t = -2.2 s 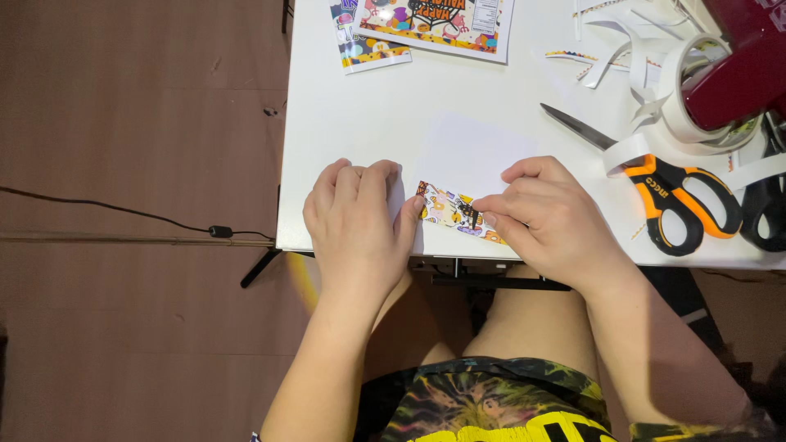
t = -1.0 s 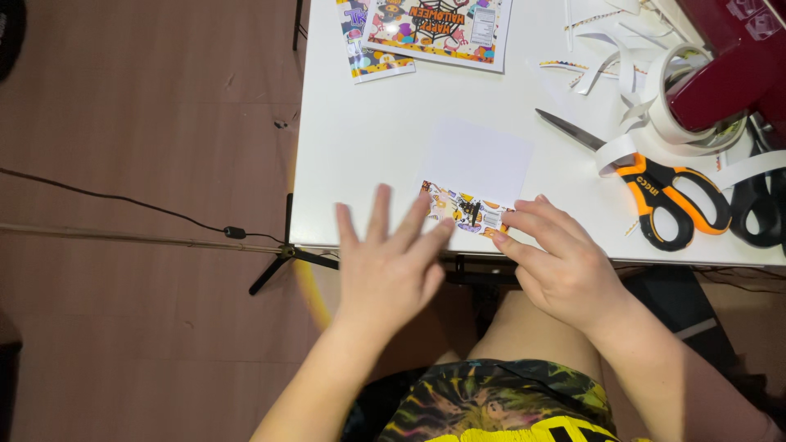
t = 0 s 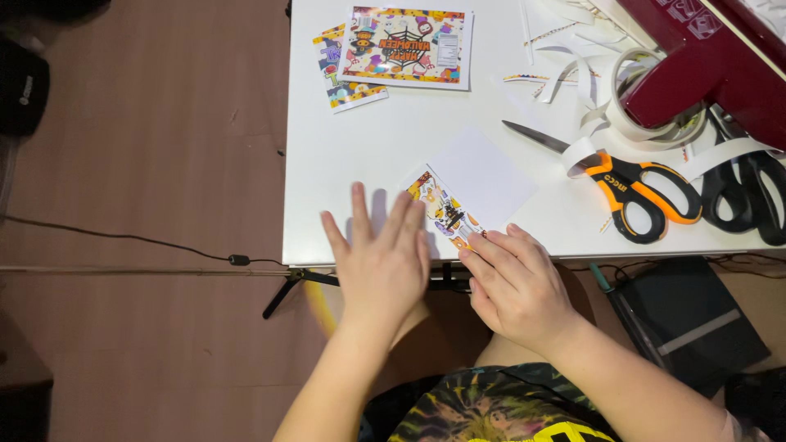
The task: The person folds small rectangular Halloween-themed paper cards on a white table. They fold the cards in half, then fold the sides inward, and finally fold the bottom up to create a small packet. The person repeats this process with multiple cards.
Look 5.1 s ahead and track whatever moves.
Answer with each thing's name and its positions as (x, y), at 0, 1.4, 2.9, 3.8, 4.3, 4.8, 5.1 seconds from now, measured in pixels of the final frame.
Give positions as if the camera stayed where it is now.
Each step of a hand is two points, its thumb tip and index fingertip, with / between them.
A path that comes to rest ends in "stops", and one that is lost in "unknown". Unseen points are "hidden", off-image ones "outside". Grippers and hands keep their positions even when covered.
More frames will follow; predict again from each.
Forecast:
Trick or Treat paper card: (469, 194) (466, 192) (426, 196) (433, 200) (425, 195) (434, 198) (433, 200)
left hand: (419, 231)/(420, 200) (425, 229)/(425, 188) (424, 224)/(427, 179) (435, 219)/(421, 182) (427, 248)/(423, 177) (435, 248)/(429, 181) (434, 247)/(430, 182)
right hand: (470, 278)/(459, 252) (498, 210)/(524, 178) (467, 233)/(444, 208) (482, 221)/(483, 202) (442, 239)/(440, 214) (463, 227)/(464, 210) (461, 227)/(462, 212)

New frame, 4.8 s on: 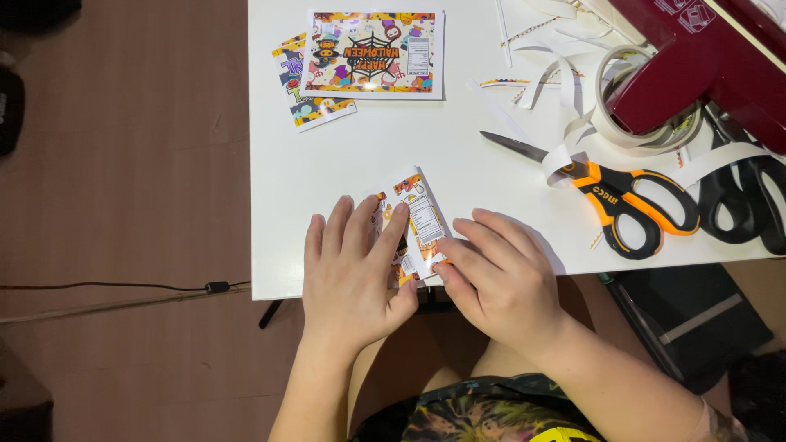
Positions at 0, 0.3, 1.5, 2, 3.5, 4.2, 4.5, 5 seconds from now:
Trick or Treat paper card: (408, 228) (408, 230) (401, 231) (407, 236) (406, 233) (391, 224) stops
left hand: (413, 282)/(403, 207) (412, 279)/(405, 209) (392, 262)/(393, 212) (392, 262)/(384, 214) (431, 284)/(361, 201) (368, 270)/(353, 239) (396, 271)/(362, 233) (371, 262)/(366, 261)
right hand: (440, 262)/(441, 242) (439, 260)/(440, 243) (429, 239)/(424, 205) (434, 213)/(411, 181) (431, 225)/(414, 166) (430, 227)/(415, 193) (422, 233)/(410, 197) (421, 242)/(410, 200)

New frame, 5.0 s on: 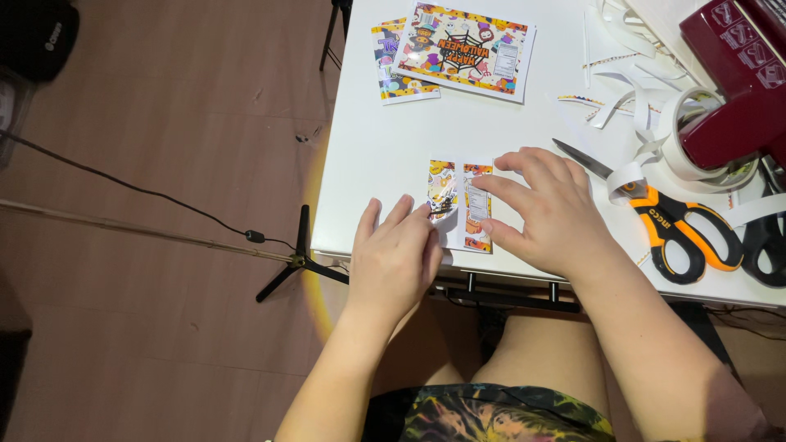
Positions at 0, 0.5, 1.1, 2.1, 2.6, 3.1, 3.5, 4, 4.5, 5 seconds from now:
Trick or Treat paper card: (461, 206) (466, 214) (469, 217) (467, 214) (471, 214) (503, 242) (514, 267) (503, 214) (494, 217) (507, 256)
left hand: (436, 232)/(431, 230) (457, 255)/(444, 239) (460, 237)/(448, 191) (471, 252)/(445, 183) (467, 252)/(442, 186) (473, 278)/(489, 261) (491, 297)/(466, 243) (483, 237)/(471, 194) (490, 242)/(471, 194) (487, 282)/(503, 267)
right hand: (483, 225)/(480, 184) (476, 227)/(482, 185) (479, 229)/(482, 184) (470, 256)/(485, 189) (471, 257)/(488, 188) (526, 310)/(554, 259) (557, 268)/(595, 207) (514, 228)/(520, 184) (469, 245)/(512, 176) (529, 216)/(519, 178)

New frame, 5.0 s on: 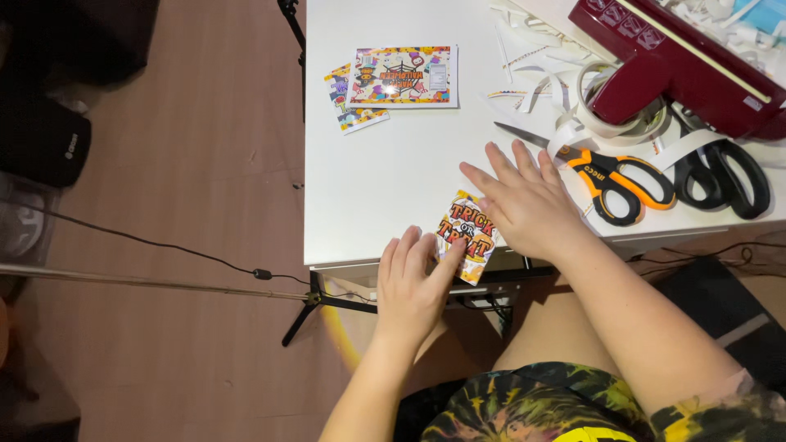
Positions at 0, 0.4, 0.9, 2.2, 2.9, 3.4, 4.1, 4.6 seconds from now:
Trick or Treat paper card: (468, 235) (464, 241) (435, 208) (402, 189) (419, 195) (403, 174) (318, 109) (338, 99)
Happy Halloween spiderweb card: (403, 77) (403, 77) (403, 77) (403, 77) (403, 77) (403, 77) (407, 76) (397, 52)
stack of Halloween cards with blue pumpkin design: hidden hidden hidden hidden hidden hidden (407, 82) (394, 57)
left hand: (455, 259)/(464, 243) (450, 261)/(454, 251) (426, 233)/(422, 224) (378, 189)/(377, 177) (378, 184)/(380, 183) (376, 183)/(373, 178) (318, 147)/(316, 141) (337, 137)/(346, 137)
right hand: (479, 197)/(466, 169) (497, 193)/(487, 168) (481, 202)/(466, 189) (423, 177)/(416, 164) (426, 172)/(426, 175) (432, 133)/(426, 149) (407, 108)/(402, 95) (442, 88)/(415, 45)

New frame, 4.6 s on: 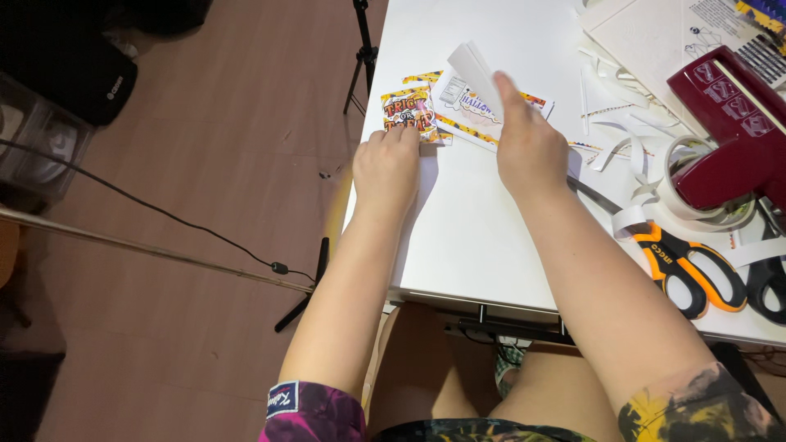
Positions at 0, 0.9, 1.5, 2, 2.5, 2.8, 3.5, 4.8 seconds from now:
Trick or Treat paper card: (409, 115) (418, 116) (416, 112) (418, 125) (421, 144) stops
Happy Halloween spiderweb card: (481, 80) (475, 66) (476, 102) (434, 123) (512, 212) (527, 214) (565, 248) (491, 223)
stack of Halloween cards with blue pumpkin design: (476, 85) (471, 70) (473, 110) (477, 130) stops
left hand: (395, 152)/(406, 154) (432, 170)/(428, 138) (403, 156)/(404, 132) (428, 146)/(428, 173) (494, 211)/(494, 204) (498, 266)/(476, 171) (476, 264)/(449, 192) (474, 250)/(472, 245)
right hand: (519, 127)/(503, 77) (510, 122)/(492, 89) (497, 137)/(471, 117) (416, 192)/(413, 184) (515, 260)/(530, 213) (530, 265)/(548, 221) (534, 304)/(648, 253) (515, 254)/(519, 242)

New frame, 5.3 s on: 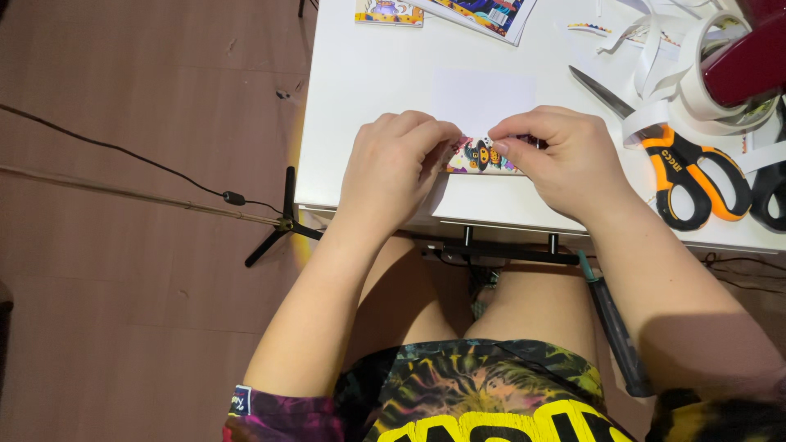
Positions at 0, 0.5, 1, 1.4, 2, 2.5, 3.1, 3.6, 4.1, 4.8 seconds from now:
left hand: (446, 144)/(457, 136) (448, 158)/(457, 149) (444, 161)/(456, 147) (425, 142)/(430, 120) (501, 228)/(476, 163) (495, 222)/(477, 167) (492, 217)/(476, 168) (473, 189)/(473, 150) (461, 153)/(468, 135) (461, 151)/(469, 137)
right hand: (498, 140)/(493, 130) (498, 148)/(491, 139) (498, 148)/(488, 145) (497, 147)/(489, 146) (498, 151)/(489, 142) (503, 153)/(491, 145) (536, 155)/(529, 146) (521, 159)/(517, 135) (519, 161)/(509, 156) (527, 209)/(517, 184)

